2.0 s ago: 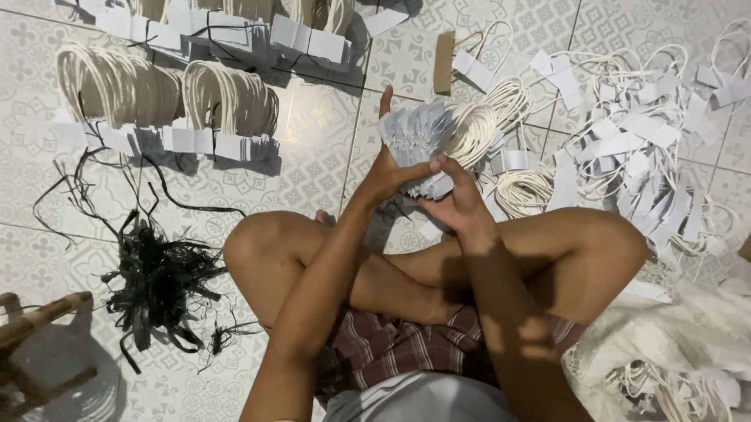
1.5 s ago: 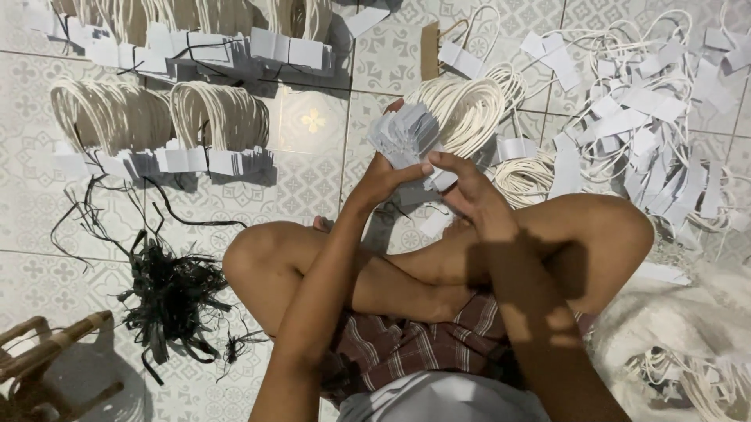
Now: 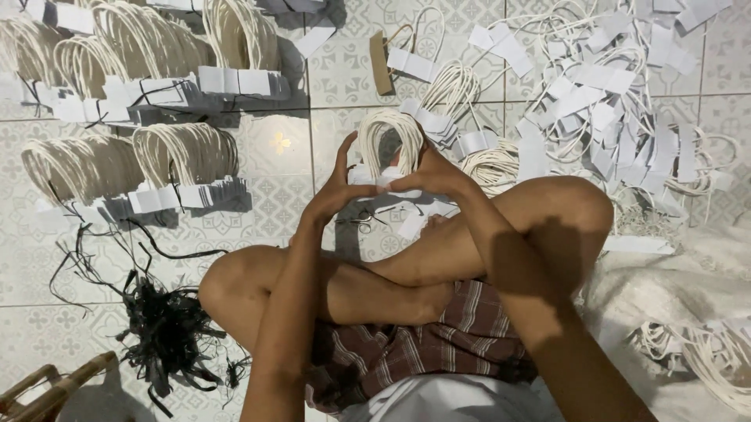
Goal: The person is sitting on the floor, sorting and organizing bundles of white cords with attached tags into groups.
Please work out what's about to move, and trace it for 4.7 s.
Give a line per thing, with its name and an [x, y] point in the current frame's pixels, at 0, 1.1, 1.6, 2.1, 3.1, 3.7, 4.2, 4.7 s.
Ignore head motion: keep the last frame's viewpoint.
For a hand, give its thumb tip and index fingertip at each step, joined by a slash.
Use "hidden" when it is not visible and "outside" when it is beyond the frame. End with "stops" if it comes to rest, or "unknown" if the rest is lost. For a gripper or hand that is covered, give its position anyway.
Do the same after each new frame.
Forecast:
thick bundle of white cord handles with tags: [387, 155] [315, 119] [328, 121] [335, 133] stops
bundle of white cord handles with tags: [441, 103] [444, 109] [425, 123] [427, 127] [431, 136] [425, 171] [405, 188] [397, 207]
left hand: [387, 187]/[357, 131] [323, 150]/[284, 128] [333, 151]/[295, 128] [340, 157]/[305, 142] [332, 162]/[293, 136] [387, 176]/[406, 155] [396, 183]/[390, 173] [394, 192]/[391, 168]
right hand: [389, 184]/[394, 138] [448, 114]/[481, 101] [438, 130]/[456, 103] [437, 126]/[437, 125] [445, 137]/[443, 125] [426, 164]/[425, 153] [440, 160]/[444, 142] [419, 183]/[406, 180]

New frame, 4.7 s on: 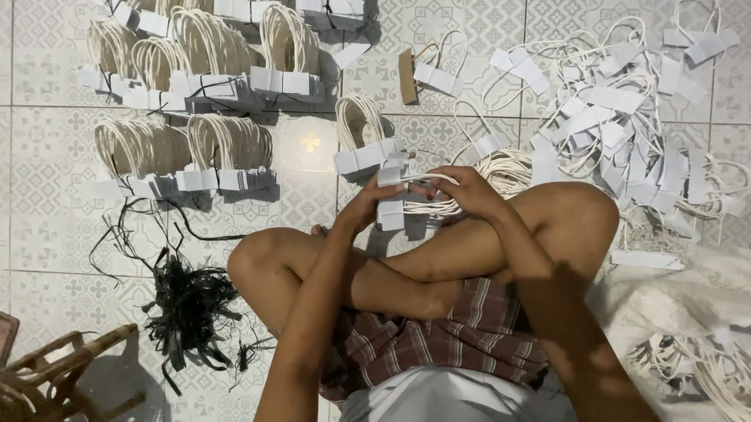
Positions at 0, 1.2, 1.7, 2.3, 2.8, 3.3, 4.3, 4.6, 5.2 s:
bundle of white cord handles with tags: [411, 199] [421, 195] [420, 192] [424, 195] [423, 184] [419, 179] [419, 197] [417, 190] [420, 202]
left hand: [409, 185]/[408, 168] [429, 213]/[418, 166] [427, 207]/[420, 164] [426, 199]/[430, 169] [406, 171]/[400, 152] [413, 179]/[393, 146] [412, 179]/[411, 166] [414, 178]/[412, 164] [426, 207]/[427, 183]
right hand: [433, 182]/[421, 179] [411, 189]/[409, 166] [409, 191]/[406, 169] [422, 187]/[428, 174] [440, 157]/[446, 151] [431, 168]/[439, 161] [423, 172]/[428, 170] [424, 183]/[425, 170] [420, 194]/[412, 175]

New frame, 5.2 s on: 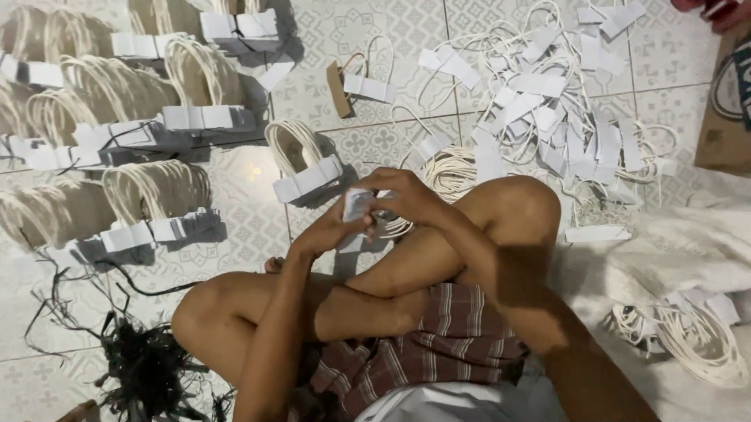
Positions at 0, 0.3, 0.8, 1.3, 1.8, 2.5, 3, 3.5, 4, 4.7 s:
bundle of white cord handles with tags: [370, 215] [340, 192] [348, 197] [350, 194] [347, 193] [336, 199] [333, 197] [341, 195] [333, 193] [329, 199]
loose bunch of white cord handles with tags: [453, 172] [453, 172] [446, 184] [442, 134] [436, 128] [424, 138] [414, 141] stops
single white cord handle with tag: [421, 136] [421, 136] [414, 155] [375, 135] stops
single white cord handle with long tag: hidden hidden hidden hidden hidden hidden [458, 129] [492, 75] [434, 71] [434, 71]
left hand: [376, 219]/[375, 192] [323, 188]/[333, 178] [298, 182]/[332, 189] [305, 175]/[338, 182] [301, 173]/[334, 180] [296, 180]/[327, 183] [296, 179]/[326, 183] [304, 176]/[333, 181] [289, 178]/[322, 181] [291, 180]/[318, 184]
right hand: [368, 207]/[356, 188] [412, 156]/[405, 127] [450, 204]/[425, 154] [454, 115]/[441, 101] [455, 118]/[448, 95] [439, 142]/[444, 144] [471, 90]/[469, 99] [555, 53]/[546, 48] [426, 142]/[440, 119] [464, 106]/[465, 91]

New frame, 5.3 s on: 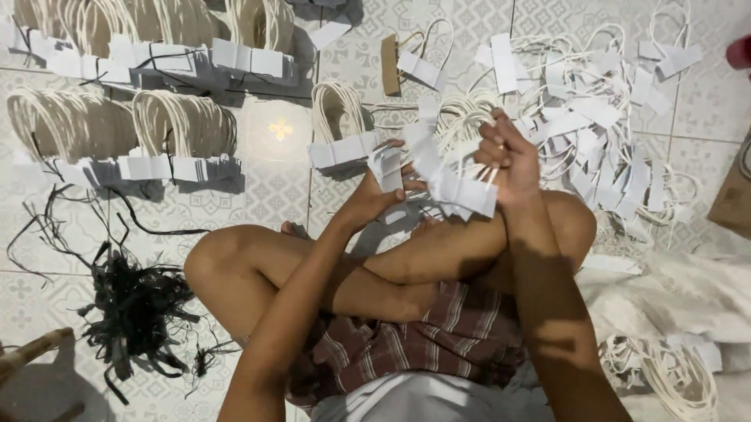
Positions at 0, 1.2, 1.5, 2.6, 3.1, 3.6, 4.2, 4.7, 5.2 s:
bundle of white cord handles with tags: [399, 171] [397, 172] [398, 170] [404, 189] [409, 194] [414, 185] [427, 170] [421, 172] [418, 177]
left hand: [408, 188]/[402, 145] [409, 180]/[382, 129] [413, 190]/[392, 136] [423, 186]/[425, 169] [425, 205]/[424, 166] [423, 200]/[430, 171] [421, 190]/[414, 154] [416, 173]/[399, 146] [419, 173]/[391, 139]
right hand: [503, 119]/[499, 112] [409, 177]/[413, 152] [408, 176]/[414, 151] [396, 241]/[401, 165] [399, 235]/[407, 169] [412, 191]/[408, 160] [445, 146]/[454, 137] [420, 172]/[434, 152] [419, 167]/[436, 146]

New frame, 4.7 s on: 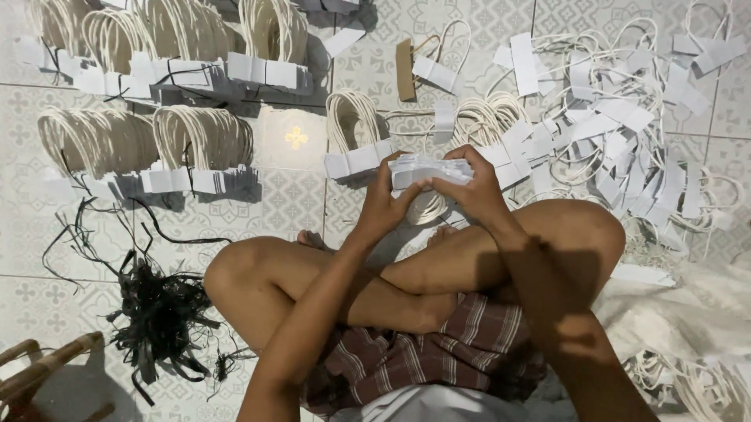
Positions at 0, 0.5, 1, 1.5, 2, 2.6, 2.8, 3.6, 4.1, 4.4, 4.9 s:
bundle of white cord handles with tags: [429, 182] [426, 188] [430, 212] [402, 193] [398, 203] [392, 212] [393, 215] [395, 194] [409, 174] [419, 184] [425, 184]
left hand: [425, 184]/[407, 156] [427, 184]/[400, 149] [440, 221]/[424, 148] [392, 174]/[392, 164] [406, 178]/[384, 158] [362, 221]/[340, 197] [366, 219]/[339, 196] [388, 171]/[344, 151] [394, 168]/[370, 153] [411, 188]/[397, 156] [397, 168]/[417, 158]
right hand: [429, 182]/[444, 162] [427, 178]/[445, 156] [439, 171]/[432, 178] [440, 162]/[427, 169] [397, 248]/[416, 156] [390, 241]/[401, 174] [391, 244]/[399, 184] [417, 276]/[440, 189] [435, 187]/[445, 150] [454, 182]/[450, 150] [468, 159]/[459, 141]

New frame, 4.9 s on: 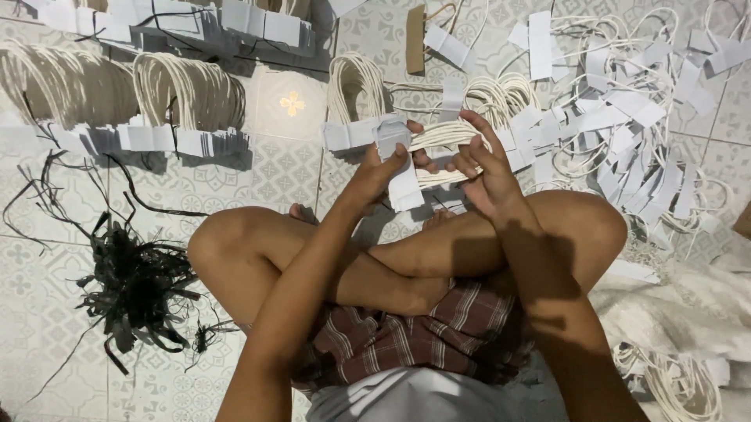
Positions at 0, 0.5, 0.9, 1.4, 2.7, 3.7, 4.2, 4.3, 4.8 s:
bundle of white cord handles with tags: [427, 159] [426, 163] [421, 183] [413, 177] [422, 174] [420, 173] stops
left hand: [403, 140]/[421, 131] [384, 135]/[427, 154] [430, 182]/[441, 176] [430, 153]/[433, 149] [413, 153]/[414, 138] [416, 160]/[413, 131] [424, 166]/[418, 121] [427, 163]/[425, 123] [408, 146]/[412, 127]
right hand: [474, 136]/[465, 116] [465, 134]/[449, 123] [433, 183]/[428, 155] [439, 169]/[434, 124] [398, 223]/[437, 127] [405, 235]/[432, 125] [431, 164]/[445, 113] [430, 167]/[437, 123] [413, 187]/[429, 126]

